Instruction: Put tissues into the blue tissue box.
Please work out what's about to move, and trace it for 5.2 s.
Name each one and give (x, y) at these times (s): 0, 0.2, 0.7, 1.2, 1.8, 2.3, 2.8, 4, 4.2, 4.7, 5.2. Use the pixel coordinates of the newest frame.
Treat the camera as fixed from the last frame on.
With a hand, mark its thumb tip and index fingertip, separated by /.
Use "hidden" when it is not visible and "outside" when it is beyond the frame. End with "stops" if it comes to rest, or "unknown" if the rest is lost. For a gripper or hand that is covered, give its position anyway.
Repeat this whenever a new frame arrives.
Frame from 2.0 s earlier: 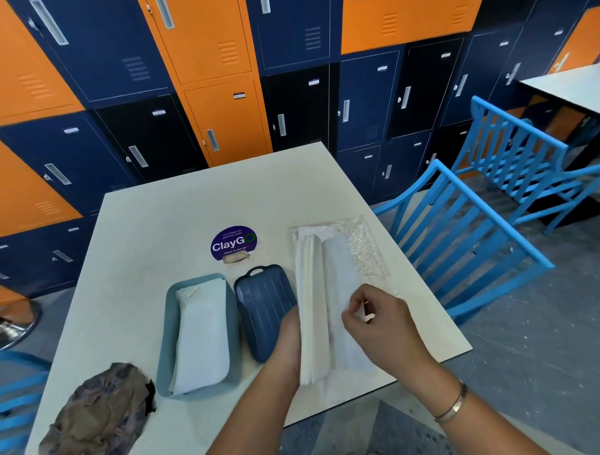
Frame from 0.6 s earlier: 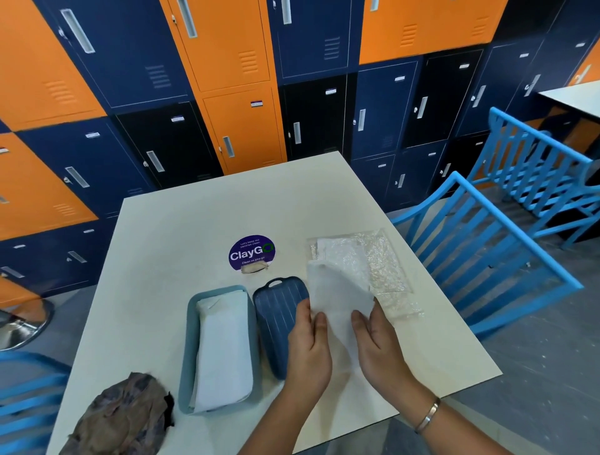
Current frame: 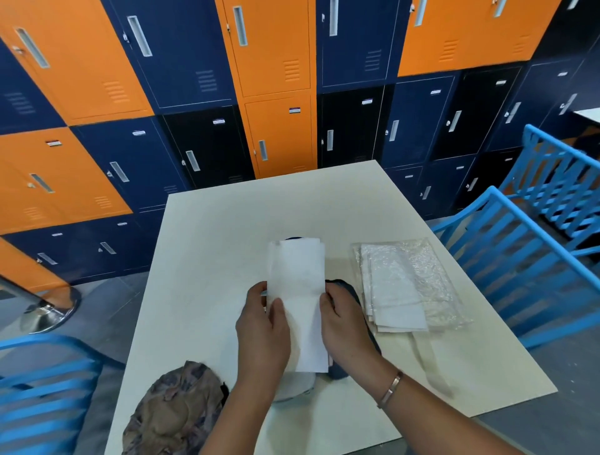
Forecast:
stack of white tissues: (298, 303) (288, 322) (276, 338) (272, 338) (281, 347) (286, 344) (278, 346) stops
stack of white tissues: (393, 287) (393, 287) (393, 287) (393, 287) (393, 287) (393, 287) (393, 287) (401, 276) (409, 276) (457, 302) (489, 341)
left hand: (272, 300)/(270, 284) (259, 312)/(261, 293) (259, 334)/(257, 329) (252, 365)/(256, 363) (272, 377)/(278, 301) (282, 377)/(282, 328) (373, 325)/(368, 304) (392, 324)/(378, 297) (398, 317)/(383, 280) (406, 321)/(388, 279) (427, 311)/(442, 321)
right hand: (325, 294)/(312, 305) (312, 304)/(300, 309) (298, 316)/(295, 314) (302, 339)/(293, 324) (290, 390)/(278, 307) (361, 351)/(361, 332) (419, 320)/(422, 330) (396, 291)/(400, 296) (402, 290)/(403, 292) (450, 319)/(444, 314) (476, 360)/(467, 318)

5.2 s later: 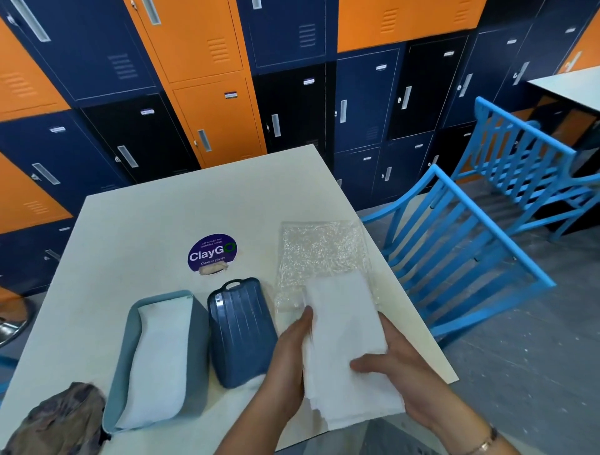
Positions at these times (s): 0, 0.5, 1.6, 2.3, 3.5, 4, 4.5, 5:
stack of white tissues: (347, 347) (322, 301) (310, 306) (295, 304) (164, 350) (159, 355) (168, 358) (174, 355)
left hand: (313, 311)/(334, 319) (300, 309)/(300, 293) (294, 311)/(293, 297) (267, 310)/(249, 279) (128, 340)/(129, 350) (146, 355)/(130, 326) (168, 396)/(172, 307) (168, 395)/(172, 304)
right hand: (344, 365)/(348, 318) (339, 325)/(333, 293) (308, 326)/(314, 305) (313, 312)/(324, 280) (177, 328)/(163, 315) (163, 338)/(172, 305) (165, 402)/(170, 316) (178, 392)/(181, 315)

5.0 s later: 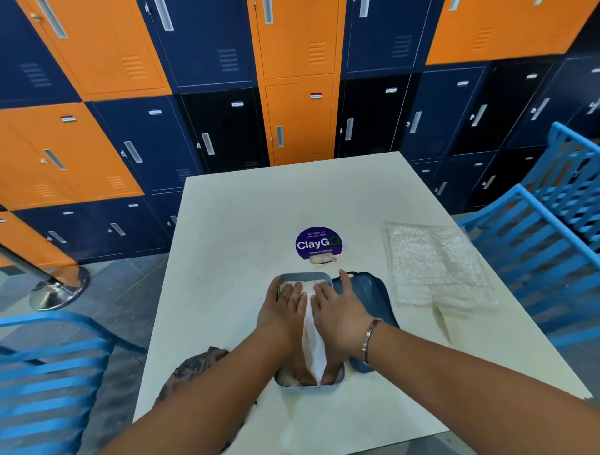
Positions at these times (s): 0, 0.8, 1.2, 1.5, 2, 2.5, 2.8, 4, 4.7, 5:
stack of white tissues: (311, 333) (310, 312) (324, 340) (312, 334) (308, 376) hidden hidden hidden hidden hidden
light blue tissue box: (308, 331) (308, 331) (316, 341) (308, 343) (278, 373) (279, 369) (302, 356) (336, 347) (341, 354) (343, 353)
dark blue ribbed lid: (371, 310) (365, 320) (365, 306) (342, 283) (315, 315) (312, 321) (321, 330) (343, 319) (347, 324) (346, 323)
left hand: (311, 369)/(306, 286) (339, 322)/(327, 290) (319, 296)/(308, 281) (311, 344)/(286, 275) (286, 310)/(282, 282) (280, 303)/(268, 298) (280, 307)/(281, 281) (294, 308)/(292, 307) (305, 307)/(308, 278) (313, 279)/(309, 276)
right hand: (324, 367)/(315, 297) (396, 334)/(401, 335) (394, 311)/(388, 310) (359, 309)/(353, 308) (309, 352)/(313, 328) (299, 371)/(307, 338) (308, 378)/(322, 356) (387, 344)/(389, 342) (391, 350)/(392, 335) (393, 347)/(386, 329)

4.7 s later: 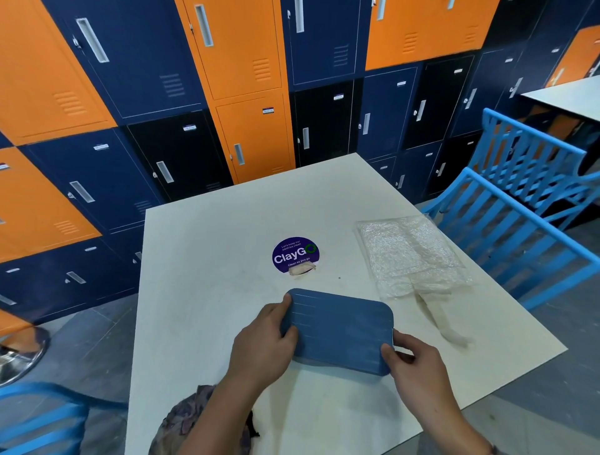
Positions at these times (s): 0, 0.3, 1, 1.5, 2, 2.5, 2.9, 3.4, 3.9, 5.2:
light blue tissue box: (336, 364) (333, 361) (329, 368) (325, 368) hidden hidden hidden (325, 375) (326, 373) (329, 341)
dark blue ribbed lid: (337, 330) (336, 330) (331, 334) (323, 332) (321, 337) (322, 334) (328, 340) (320, 339) (322, 336) (341, 379)
left hand: (292, 321)/(290, 291) (296, 291)/(291, 289) (348, 300)/(340, 306) (336, 297)/(320, 283) (324, 379)/(332, 290) (335, 373)/(332, 290) (319, 314)/(312, 293) (272, 324)/(261, 324) (251, 325)/(264, 342) (275, 350)/(270, 333)
right hand: (384, 347)/(383, 332) (386, 343)/(376, 326) (378, 345)/(366, 330) (382, 319)/(374, 323) (365, 320)/(360, 310) (365, 326)/(357, 314) (366, 326)/(361, 312) (364, 327)/(371, 334) (370, 295)/(359, 314) (383, 318)/(377, 299)

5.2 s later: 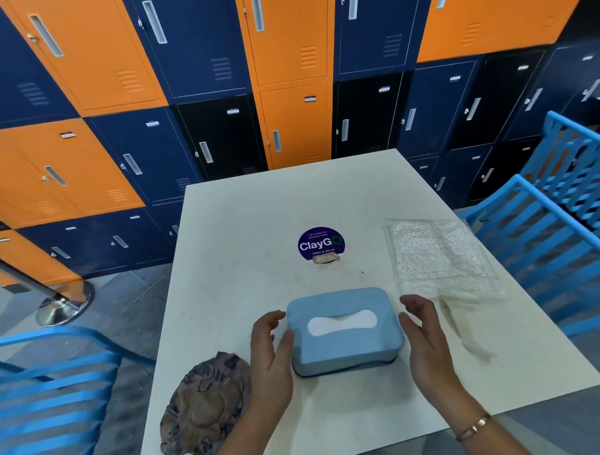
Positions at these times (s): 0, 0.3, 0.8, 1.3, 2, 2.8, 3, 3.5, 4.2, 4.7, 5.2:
light blue tissue box: (344, 330) (342, 331) (342, 327) (338, 332) (339, 331) (341, 333) (341, 336) (342, 337) (342, 337) (334, 314) (315, 296)
dark blue ribbed lid: (352, 368) (345, 369) (343, 364) (351, 364) (353, 364) (353, 364) (353, 366) (347, 368) (347, 368) (339, 349) (325, 326)
white tissue sheet: (342, 323) (342, 323) (342, 323) hidden hidden (333, 314) (337, 317) (343, 307) (340, 303) (330, 293) (312, 278)
left hand: (291, 330)/(288, 313) (326, 305)/(318, 280) (326, 318)/(315, 286) (314, 314)/(313, 281) (318, 315)/(315, 284) (315, 302)/(311, 279) (315, 300)/(312, 279) (345, 309)/(341, 305) (327, 293)/(327, 292) (313, 304)/(304, 286) (285, 283)/(272, 269)
right hand: (402, 316)/(398, 297) (362, 304)/(362, 273) (357, 320)/(355, 316) (366, 324)/(355, 321) (360, 328)/(354, 328) (336, 312)/(350, 310) (334, 314)/(347, 316) (344, 314)/(338, 297) (356, 295)/(359, 300) (361, 305)/(359, 281) (362, 285)/(349, 264)

